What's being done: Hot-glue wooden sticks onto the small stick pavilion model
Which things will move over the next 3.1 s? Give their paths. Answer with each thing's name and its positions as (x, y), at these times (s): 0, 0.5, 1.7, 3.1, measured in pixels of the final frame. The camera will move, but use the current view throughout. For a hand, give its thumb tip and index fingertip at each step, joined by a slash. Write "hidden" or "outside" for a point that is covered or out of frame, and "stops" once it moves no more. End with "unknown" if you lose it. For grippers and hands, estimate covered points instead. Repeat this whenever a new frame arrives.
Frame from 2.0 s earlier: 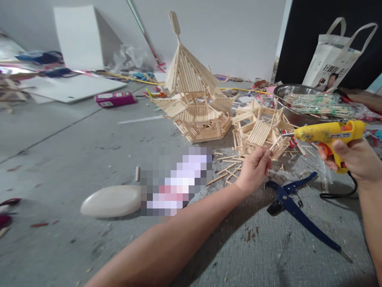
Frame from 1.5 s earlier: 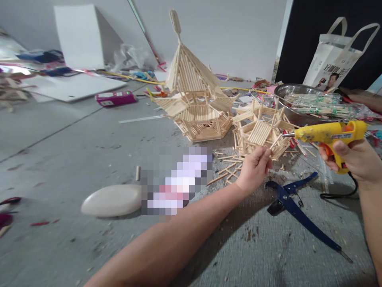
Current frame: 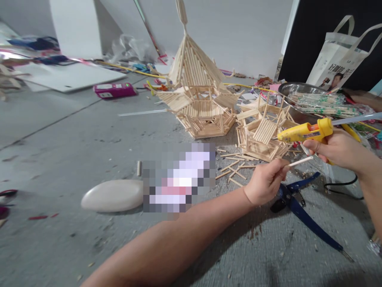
yellow hot glue gun: (309, 132) (310, 132) (328, 133) (314, 135)
thin wooden stick: (299, 162) (298, 160) (273, 136) (274, 135)
left hand: (286, 168)/(290, 174) (285, 167)/(288, 173) (275, 143)/(276, 156) (273, 141)/(275, 152)
right hand: (302, 142)/(317, 154) (301, 142)/(313, 150) (321, 139)/(319, 147) (305, 142)/(308, 152)

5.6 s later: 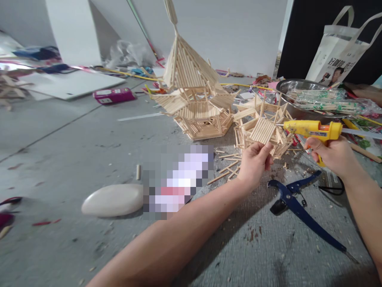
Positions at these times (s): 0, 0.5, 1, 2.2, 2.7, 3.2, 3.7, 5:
yellow hot glue gun: hidden (314, 132) (315, 132) (336, 129) (332, 133) (332, 134) (332, 133) (326, 135)
thin wooden stick: hidden hidden hidden hidden hidden hidden (249, 136) (255, 126)
left hand: (274, 142)/(269, 155) (273, 142)/(269, 155) (272, 143)/(268, 155) (262, 180)/(261, 184) (231, 169)/(233, 169) (245, 168)/(243, 170) (243, 147)/(250, 142) (252, 132)/(251, 140)

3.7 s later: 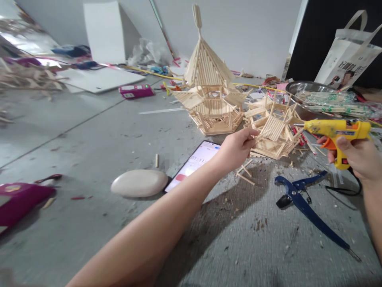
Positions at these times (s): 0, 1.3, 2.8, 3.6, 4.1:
yellow hot glue gun: (339, 132) (333, 135) hidden (325, 126) (326, 128)
thin wooden stick: (259, 132) (265, 123) (264, 125) (269, 126) (271, 127)
left hand: (252, 142)/(259, 138) (261, 129)/(261, 136) (261, 131)/(258, 139) (258, 135)/(260, 139) (259, 136)/(263, 141)

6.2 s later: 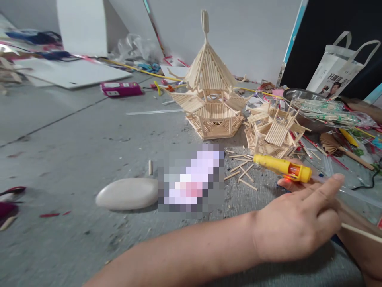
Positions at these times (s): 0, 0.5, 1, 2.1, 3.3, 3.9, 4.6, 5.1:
yellow hot glue gun: hidden hidden (313, 145) (336, 138) (336, 138) (333, 139) (323, 137) (297, 126)
thin wooden stick: (362, 233) (351, 209) (349, 194) (279, 137) (278, 137) (277, 137) (264, 123) (259, 120)
left hand: (334, 223)/(327, 220) (325, 213)/(324, 209) (317, 195)/(319, 194) (271, 145)/(270, 152) (270, 144)/(269, 150) (270, 144)/(269, 150) (262, 134)/(260, 142) (257, 132)/(255, 139)

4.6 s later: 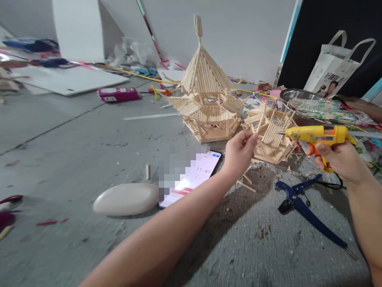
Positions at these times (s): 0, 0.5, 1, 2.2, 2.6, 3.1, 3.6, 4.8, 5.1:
yellow hot glue gun: (319, 137) (293, 127) (290, 126) (306, 125) (321, 132) (314, 130) (299, 123) stops
thin wooden stick: (260, 124) (254, 122) (255, 123) (259, 126) (265, 129) stops
right hand: (314, 144)/(310, 149) (284, 138)/(297, 147) (281, 138)/(289, 141) (298, 136)/(310, 146) (315, 140)/(314, 145) (307, 138)/(308, 146) (291, 131)/(298, 142) unknown

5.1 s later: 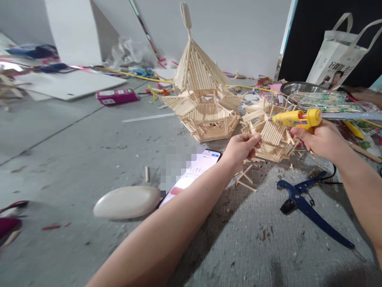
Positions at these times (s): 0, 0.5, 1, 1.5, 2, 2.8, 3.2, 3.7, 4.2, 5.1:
yellow hot glue gun: (300, 120) (300, 119) (299, 121) (299, 122) (316, 124) (351, 130) (346, 131) (342, 131) (339, 132) (327, 133)
thin wooden stick: hidden hidden hidden hidden (250, 186) (250, 186) (256, 186) (268, 157) (286, 148) (282, 134)
left hand: (263, 134)/(258, 143) (261, 134)/(257, 144) (261, 134)/(258, 143) (260, 134)/(258, 143) (259, 133)/(259, 143) (247, 184)/(251, 185) (249, 186)/(253, 189) (271, 165)/(274, 165) (283, 158)/(280, 165) (281, 141)/(281, 154)

